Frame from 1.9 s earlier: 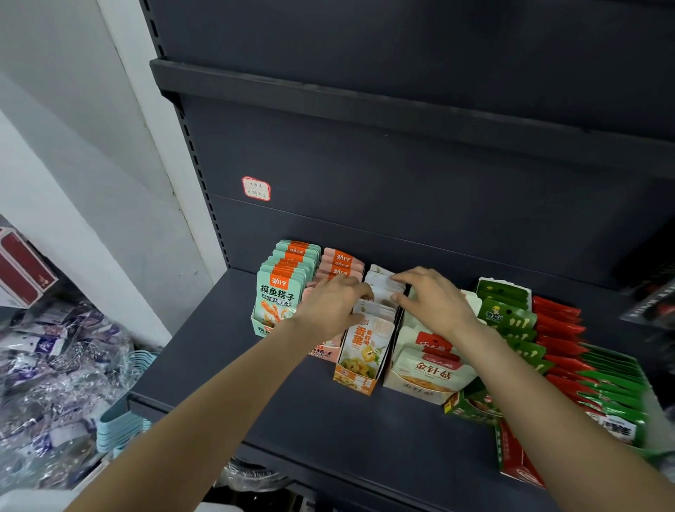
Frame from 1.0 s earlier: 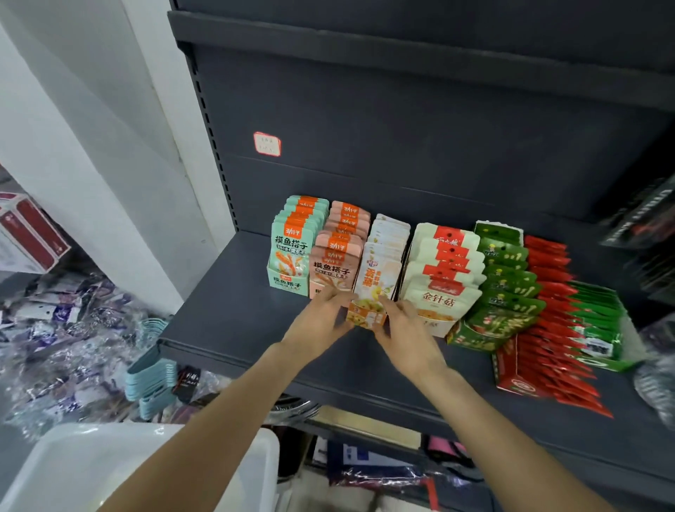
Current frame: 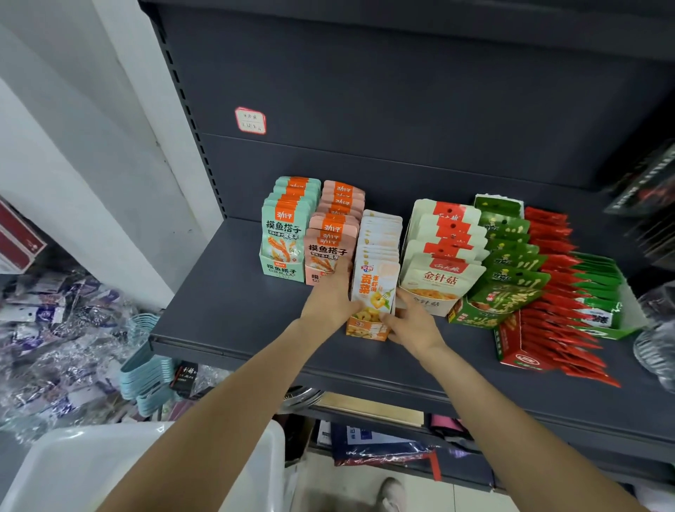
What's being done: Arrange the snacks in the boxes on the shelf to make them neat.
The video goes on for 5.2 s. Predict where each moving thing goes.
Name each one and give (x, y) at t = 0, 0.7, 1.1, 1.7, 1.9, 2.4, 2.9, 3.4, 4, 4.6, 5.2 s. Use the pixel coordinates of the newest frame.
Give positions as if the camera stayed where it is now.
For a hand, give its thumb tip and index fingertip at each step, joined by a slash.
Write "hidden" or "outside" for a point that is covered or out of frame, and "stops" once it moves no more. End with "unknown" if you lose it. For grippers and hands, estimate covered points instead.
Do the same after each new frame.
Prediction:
left hand: (364, 302)/(353, 262) (368, 287)/(380, 248) (362, 265)/(374, 245) (376, 269)/(381, 206) (376, 275)/(379, 216) (372, 299)/(384, 262) (367, 291)/(388, 257) (362, 302)/(353, 281) (362, 300)/(359, 285) (362, 284)/(356, 274) (356, 287)/(351, 256)

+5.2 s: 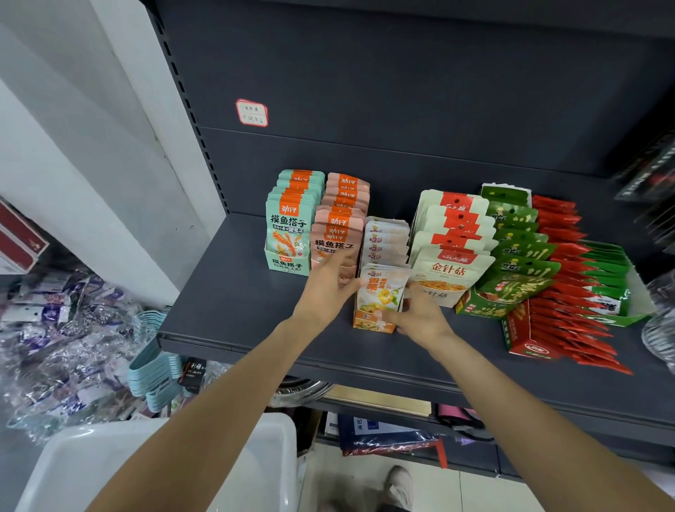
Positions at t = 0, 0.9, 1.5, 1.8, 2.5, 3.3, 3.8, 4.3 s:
orange box of white snack packets: (382, 278) (383, 266) (384, 259) (382, 251) (383, 242) (385, 240) (397, 228) (397, 228)
left hand: (363, 280)/(358, 249) (370, 266)/(360, 233) (377, 239)/(392, 192) (373, 227)/(395, 189) (369, 272)/(380, 209) (401, 220)/(407, 184) (433, 210)/(433, 181) (444, 221)/(447, 213)
right hand: (376, 312)/(387, 286) (394, 287)/(403, 272) (385, 291)/(383, 288) (384, 283)/(384, 280) (392, 280)/(394, 261) (436, 216)/(446, 187) (458, 217)/(470, 185) (492, 202)/(478, 193)

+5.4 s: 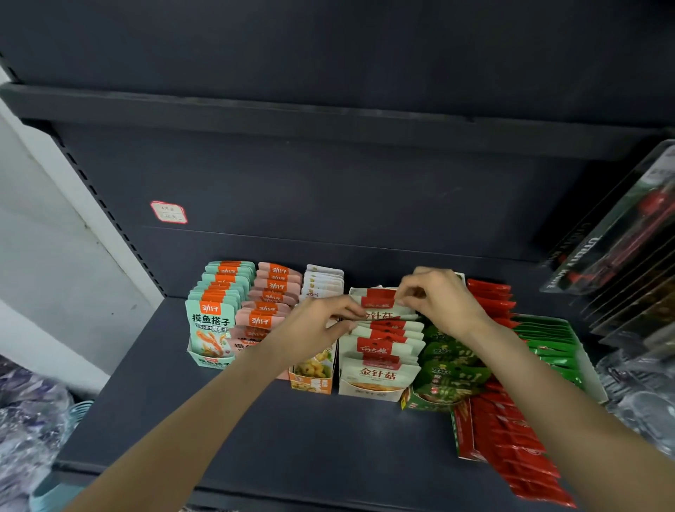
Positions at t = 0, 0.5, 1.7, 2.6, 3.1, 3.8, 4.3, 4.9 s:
left hand: (355, 322)/(366, 312) (354, 326)/(361, 325) (351, 317)/(360, 318) (356, 292)/(365, 287) (349, 309)/(355, 302) (360, 326)/(364, 326) (369, 327)/(368, 315) (366, 328)/(367, 291)
right hand: (400, 300)/(396, 301) (405, 292)/(395, 286) (383, 323)/(377, 302) (388, 321)/(391, 282) (390, 319)/(381, 299) (401, 303)/(403, 298) (404, 298)/(396, 296) (410, 297)/(397, 278)

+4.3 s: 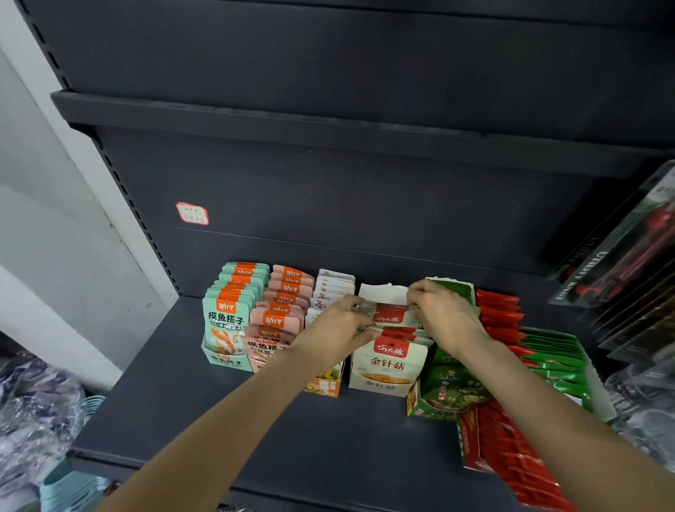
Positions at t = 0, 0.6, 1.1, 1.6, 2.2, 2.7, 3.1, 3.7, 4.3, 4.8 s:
left hand: (379, 331)/(378, 320) (376, 331)/(378, 296) (373, 328)/(383, 297) (376, 351)/(376, 290) (381, 318)/(379, 284) (376, 355)/(385, 289) (365, 332)/(378, 278) (372, 342)/(401, 290) (436, 307)/(443, 287) (430, 321)/(437, 314)
right hand: (413, 304)/(406, 302) (420, 304)/(407, 285) (418, 314)/(407, 298) (398, 334)/(407, 307) (394, 336)/(404, 301) (423, 283)/(408, 279) (415, 276)/(406, 273) (423, 322)/(438, 287) (467, 328)/(466, 331) (463, 312)/(466, 284)

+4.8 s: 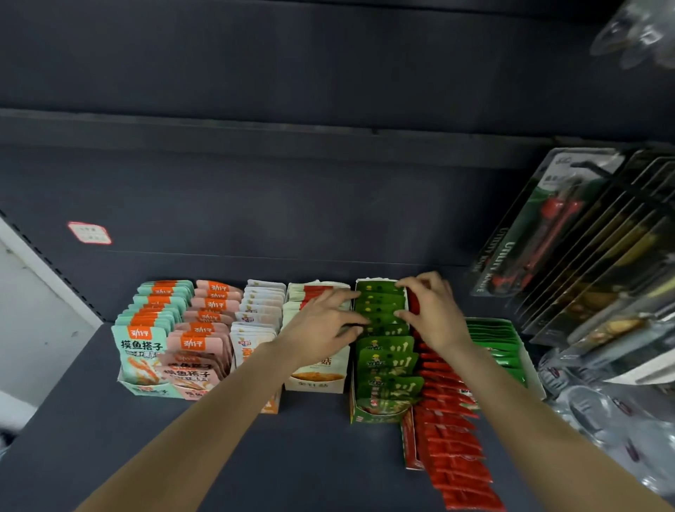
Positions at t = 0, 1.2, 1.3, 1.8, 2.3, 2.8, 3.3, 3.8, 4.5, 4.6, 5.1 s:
left hand: (361, 325)/(370, 317) (350, 307)/(363, 281) (353, 298)/(366, 277) (356, 313)/(368, 284) (368, 341)/(376, 314) (374, 358)/(383, 328) (376, 348)/(379, 303) (380, 359)/(376, 302) (361, 315)/(371, 281) (355, 314)/(365, 281) (362, 311)/(369, 278)
right hand: (396, 311)/(397, 282) (401, 316)/(388, 303) (403, 312)/(390, 302) (414, 316)/(388, 288) (391, 351)/(387, 318) (397, 361)/(391, 321) (396, 381)/(396, 321) (382, 368)/(393, 307) (385, 332)/(399, 289) (382, 332)/(393, 290) (385, 314)/(395, 283)

